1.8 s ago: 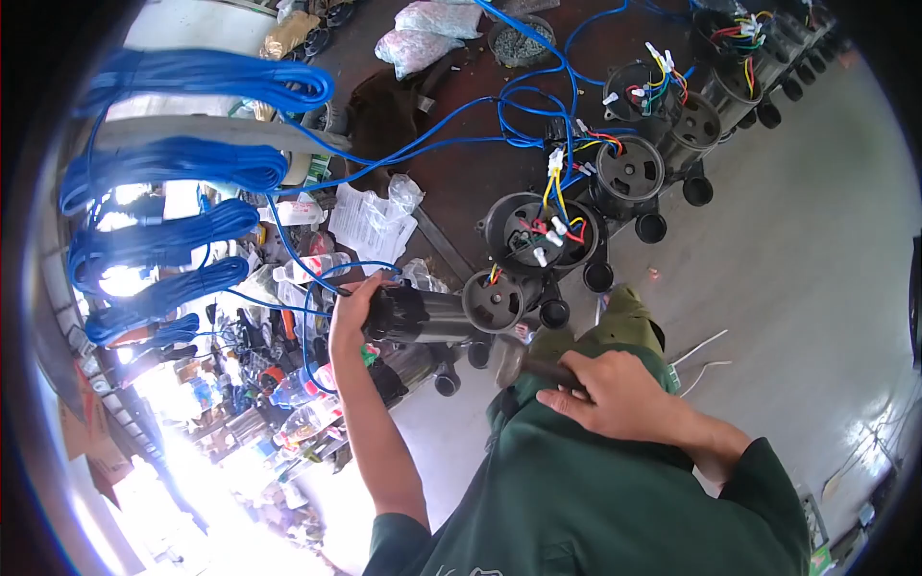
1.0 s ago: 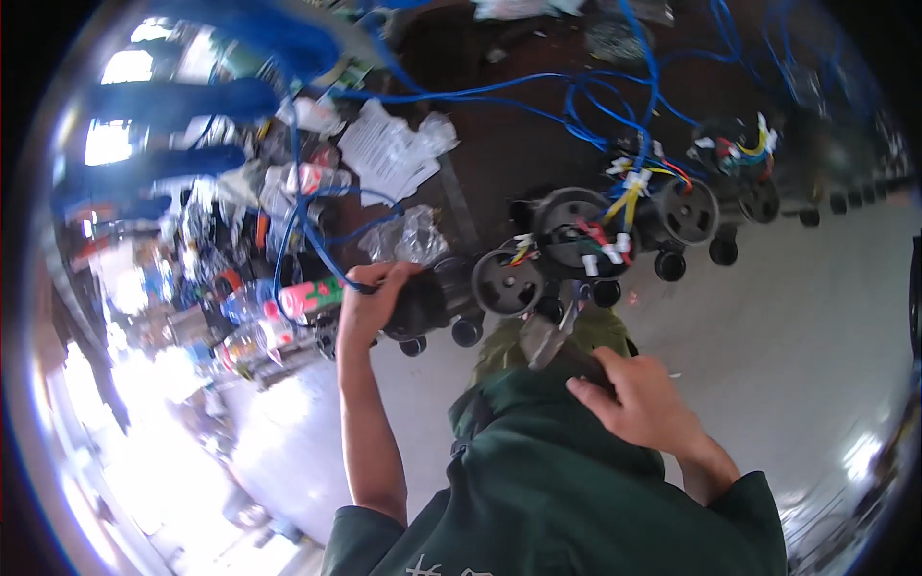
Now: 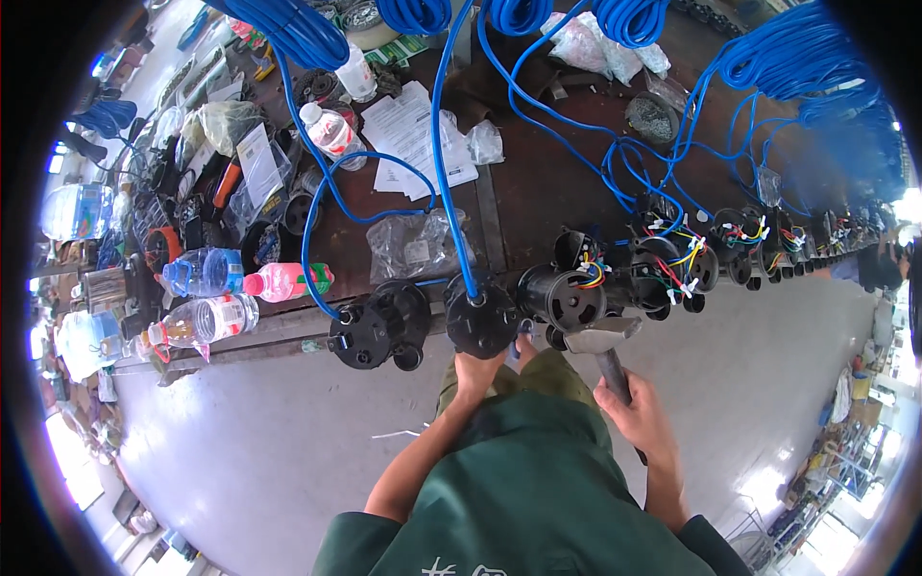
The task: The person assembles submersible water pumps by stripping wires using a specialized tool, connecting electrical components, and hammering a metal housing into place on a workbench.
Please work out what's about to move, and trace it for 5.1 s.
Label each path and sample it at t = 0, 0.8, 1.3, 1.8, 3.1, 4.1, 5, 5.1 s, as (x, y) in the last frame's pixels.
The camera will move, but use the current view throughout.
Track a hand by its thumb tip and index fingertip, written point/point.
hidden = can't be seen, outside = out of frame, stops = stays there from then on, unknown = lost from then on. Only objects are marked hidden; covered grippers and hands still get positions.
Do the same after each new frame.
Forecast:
hammer: (609, 363) (612, 364) (615, 366) (627, 369) (743, 275) hidden hidden hidden
black pump cap with colored wires: (575, 253) (575, 253) (575, 253) (575, 253) (537, 211) (561, 220) (585, 237) (585, 249)
left hand: (510, 348)/(488, 324) (515, 345)/(503, 332) (486, 376)/(486, 355) (497, 331)/(488, 331) (528, 199)/(514, 196) (547, 252)/(541, 212) (588, 282)/(560, 259) (590, 290)/(559, 269)
right hand: (595, 388)/(604, 395) (598, 391)/(607, 397) (601, 393)/(611, 397) (613, 398)/(620, 402) (744, 286)/(758, 273) (578, 236)/(569, 217) (585, 258)/(582, 223) (583, 275)/(587, 232)

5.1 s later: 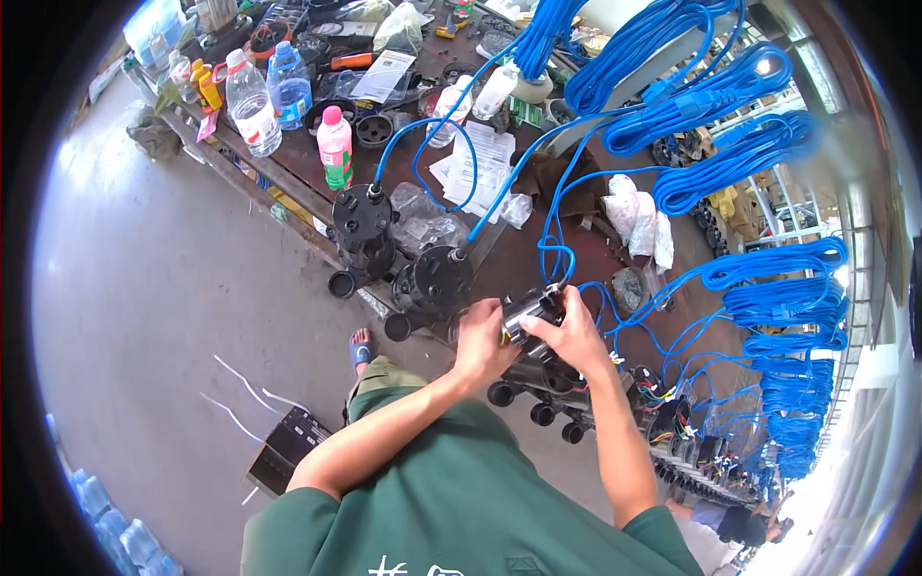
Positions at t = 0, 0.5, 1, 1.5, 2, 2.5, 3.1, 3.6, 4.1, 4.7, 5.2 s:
black pump cap with colored wires: (533, 315) (535, 328) (539, 331) (551, 319) (552, 311) (547, 306) (558, 306) (551, 296) (553, 295) (551, 304) (544, 303)
left hand: (516, 345)/(508, 312) (505, 357)/(501, 314) (502, 356)/(495, 310) (516, 341)/(511, 329) (523, 335)/(519, 328) (519, 326)/(513, 322) (526, 329)/(524, 330) (522, 319)/(529, 326) (525, 327)/(533, 310) (517, 292)/(517, 286) (523, 303)/(529, 291)
right hand: (527, 321)/(548, 298) (516, 343)/(553, 303) (525, 346)/(562, 308) (545, 327)/(569, 300) (551, 306)/(561, 301) (557, 274)/(554, 301) (572, 281)/(584, 305) (564, 274)/(575, 291) (568, 267)/(572, 276) (562, 276)/(568, 292) (559, 279)/(558, 273)

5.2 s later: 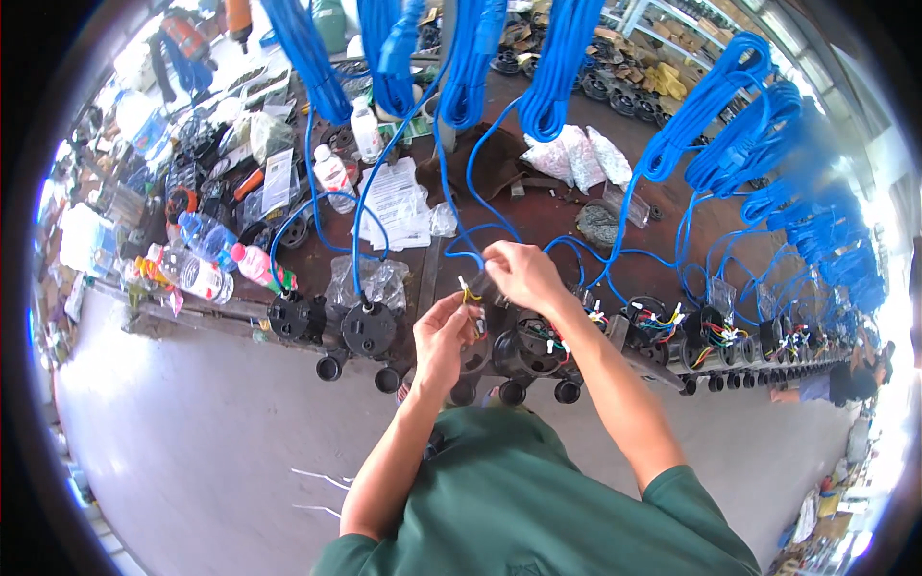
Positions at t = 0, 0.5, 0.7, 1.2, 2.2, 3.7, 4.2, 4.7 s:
black pump cap with colored wires: (490, 295) (481, 317) (482, 313) (474, 297) (476, 298) (472, 289) (476, 283) (500, 260)
left hand: (464, 308)/(467, 293) (467, 289)/(463, 309) (462, 282)/(453, 306) (456, 272)/(460, 295) (462, 292)/(475, 307) (476, 291)/(461, 303) (474, 302)/(460, 317) (487, 314)/(472, 341)
right hand: (488, 266)/(489, 259) (452, 284)/(469, 290) (454, 283)/(474, 280) (455, 260)/(455, 257) (448, 263)/(461, 258) (453, 251)/(463, 252) (467, 250)/(472, 251) (501, 204)/(508, 231)

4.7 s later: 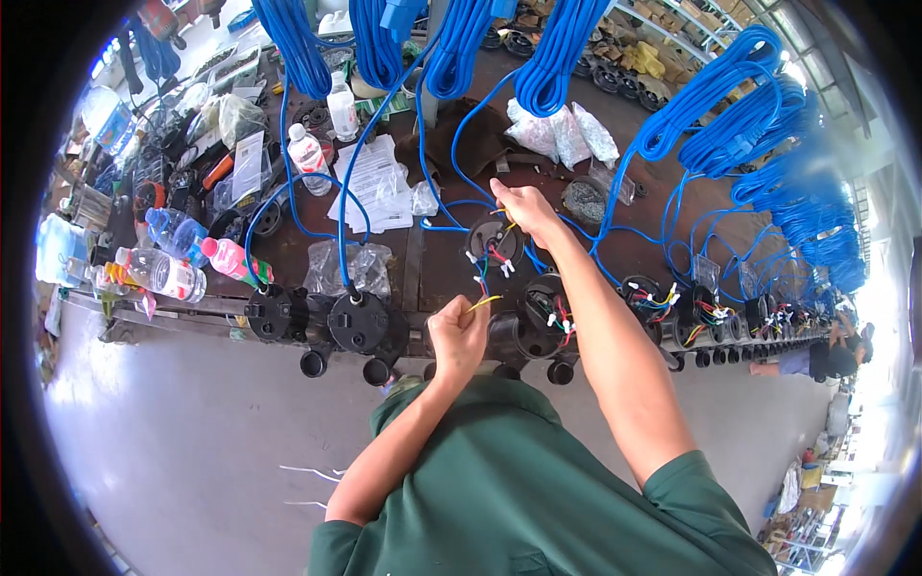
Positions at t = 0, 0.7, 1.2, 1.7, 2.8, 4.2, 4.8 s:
black pump cap with colored wires: (493, 242) (482, 295) (490, 293) (481, 284) (476, 307) (483, 297) (481, 278)
small dark wire snips: hidden hidden hidden hidden (629, 250) (505, 295) (495, 269)
left hand: (481, 299)/(467, 329) (458, 304)/(463, 305) (439, 306)/(445, 310) (457, 315)/(457, 312) (448, 294)/(461, 295) (460, 299)/(465, 291) (464, 274)/(469, 272)
right hand: (492, 183)/(498, 211) (508, 265)/(502, 261) (558, 194)/(560, 192) (557, 182)/(551, 176) (654, 219)/(632, 182) (518, 306)/(492, 271) (486, 285)/(511, 259)

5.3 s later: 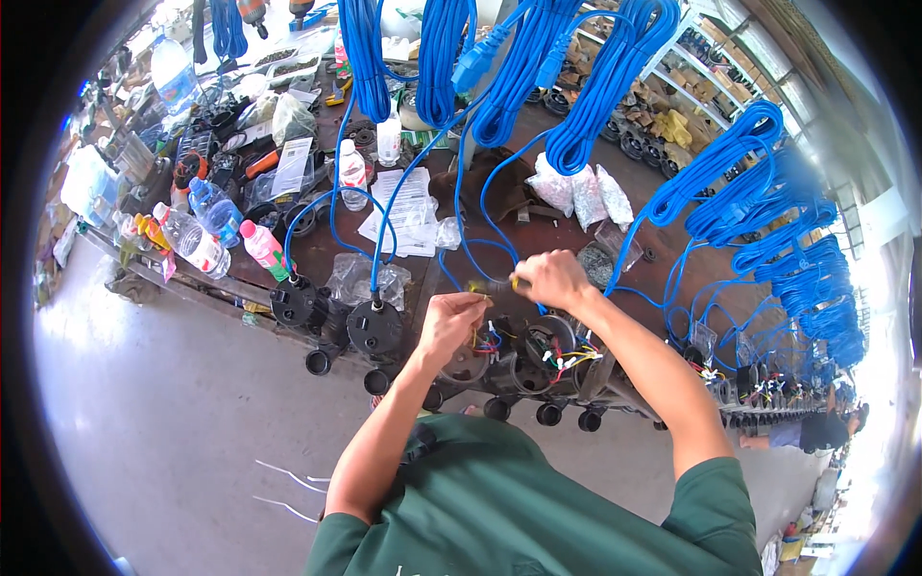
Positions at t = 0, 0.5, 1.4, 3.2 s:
small dark wire snips: (500, 285) (548, 248) hidden hidden
yellow and blue wire stripper: (337, 95) hidden hidden (281, 120)
left hand: (482, 303)/(490, 305) (465, 306)/(470, 305) (468, 312)/(471, 297) (519, 388)/(526, 382)
right hand: (517, 285)/(524, 277) (544, 266)/(569, 241) (353, 111)/(356, 105) (310, 130)/(319, 136)

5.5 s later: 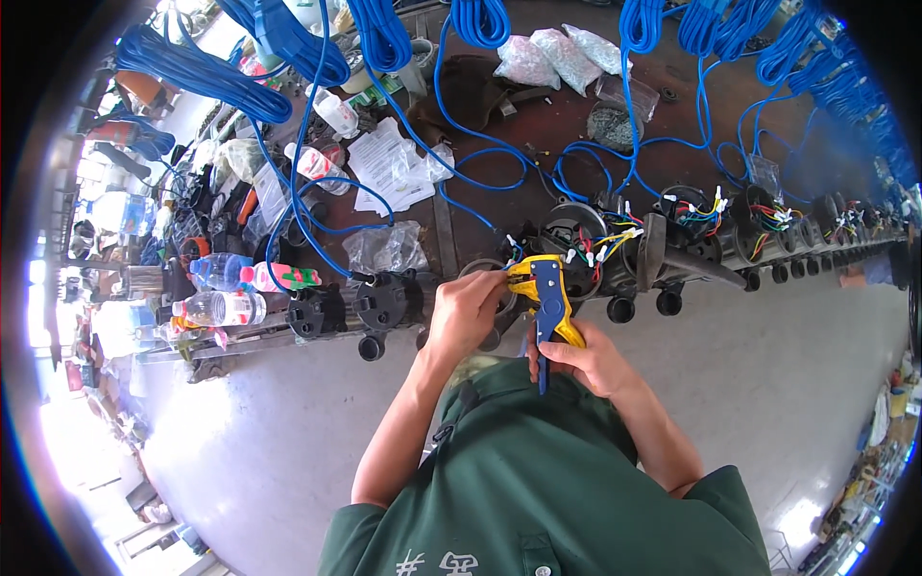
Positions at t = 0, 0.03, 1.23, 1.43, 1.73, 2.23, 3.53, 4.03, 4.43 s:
black pump cap with colored wires: (521, 256) (521, 256) (518, 251) (516, 249) (513, 250) stops
yellow and blue wire stripper: (549, 302) (549, 302) (569, 223) (568, 205) (553, 213) (550, 237) (547, 275) (545, 273) (550, 260)
left hand: (502, 288)/(504, 275) (501, 287)/(504, 275) (491, 254)/(496, 251) (489, 243)/(496, 241) (496, 229)/(500, 231) (484, 248)/(490, 244) (493, 272)/(499, 260) (489, 267)/(494, 252) (489, 253)/(495, 251)
right hand: (542, 345)/(531, 338) (542, 345)/(530, 338) (567, 267)/(545, 263) (570, 253)/(543, 242) (556, 261)/(529, 247) (549, 287)/(530, 264) (552, 317)/(539, 319) (545, 313)/(528, 304) (554, 308)/(527, 277)

